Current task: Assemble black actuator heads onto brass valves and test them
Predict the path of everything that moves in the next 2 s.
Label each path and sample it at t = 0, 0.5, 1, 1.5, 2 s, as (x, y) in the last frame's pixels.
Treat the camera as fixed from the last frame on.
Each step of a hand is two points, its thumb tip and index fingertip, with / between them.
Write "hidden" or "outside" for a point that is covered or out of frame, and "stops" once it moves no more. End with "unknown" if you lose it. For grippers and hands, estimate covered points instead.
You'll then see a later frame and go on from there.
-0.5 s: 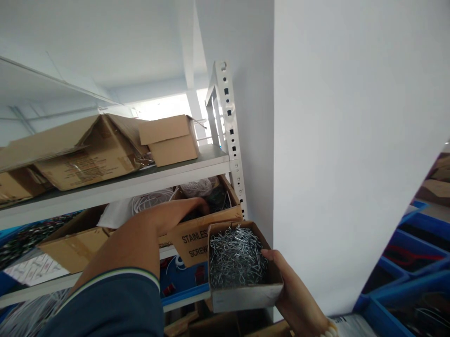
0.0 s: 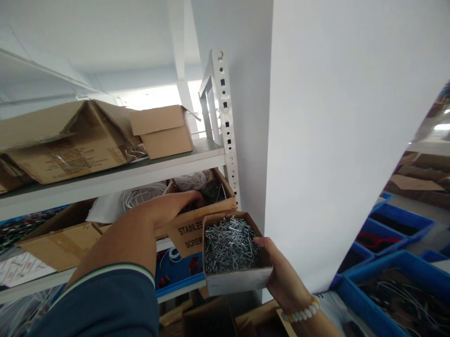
small cardboard box of metal clips: (235, 254) (232, 256) (219, 264) (213, 253) (208, 243)
handful of metal clips: hidden (194, 192) (197, 187) (196, 183) (185, 172)
right hand: (252, 236)/(244, 232) (249, 243)/(241, 238) (237, 250)/(232, 244) unknown

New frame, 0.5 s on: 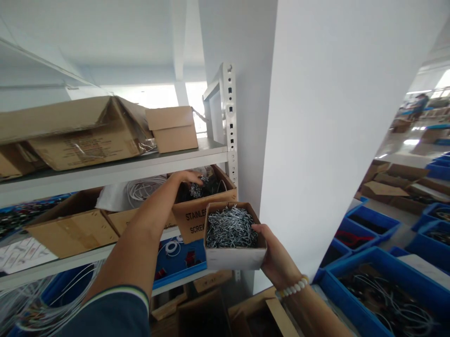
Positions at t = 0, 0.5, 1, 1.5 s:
small cardboard box of metal clips: (234, 236) (223, 242) (218, 234) (214, 225)
handful of metal clips: (196, 186) (200, 181) (200, 177) (192, 166)
left hand: (210, 183)/(209, 181) (206, 179)/(205, 175) (205, 179)/(203, 175) (200, 161)/(198, 158)
right hand: (249, 224)/(241, 222) (240, 229)/(234, 227) unknown

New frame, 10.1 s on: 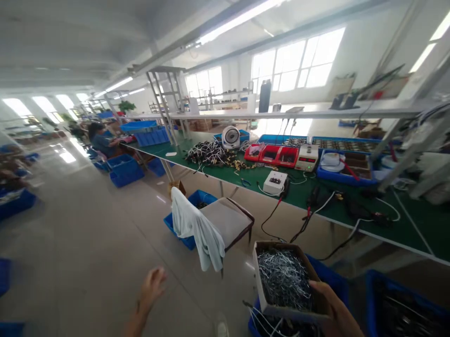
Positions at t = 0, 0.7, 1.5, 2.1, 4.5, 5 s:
small cardboard box of metal clips: (287, 283) (269, 189) (267, 188) (261, 190) (244, 157) (243, 158)
chair draped with pale cloth: (213, 227) (216, 206) (234, 170) hidden hidden hidden
left hand: (164, 267)/(165, 266) (188, 203)/(181, 203) (267, 176)/(269, 172) (258, 165)/(261, 167) unknown
right hand: (311, 285)/(310, 286) (276, 179)/(276, 180) (275, 170)/(274, 173) (261, 176)/(265, 177) (239, 147)/(241, 146) unknown

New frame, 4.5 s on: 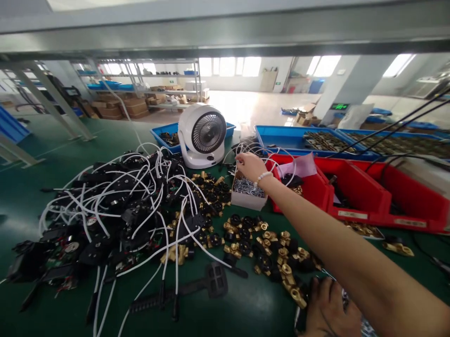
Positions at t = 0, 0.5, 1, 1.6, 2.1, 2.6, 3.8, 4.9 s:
handful of metal clips: hidden hidden hidden (366, 331) (347, 325) stops
black actuator head with white cable: hidden hidden hidden hidden hidden (138, 265) outside hidden

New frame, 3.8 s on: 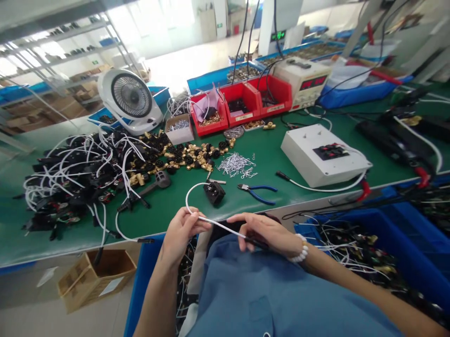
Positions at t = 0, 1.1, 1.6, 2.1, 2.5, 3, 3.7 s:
black actuator head with white cable: (214, 194) (217, 201) (223, 200) (223, 200) (212, 199) (211, 202) (243, 222)
white tester lead with black connector: (309, 188) (350, 195) (317, 223) (318, 222) (318, 212) stops
left hand: (199, 210)/(196, 211) (257, 224)/(259, 218) (274, 226)/(276, 220) (279, 228)/(276, 218) (269, 243)/(268, 239) (216, 201)/(212, 193) (258, 244)/(236, 201)
right hand: (241, 219)/(226, 226) (323, 193)/(319, 184) (314, 224)/(295, 218) (306, 221)/(290, 218) (287, 183)/(284, 180) (299, 139)/(300, 140) (297, 139)/(298, 139)

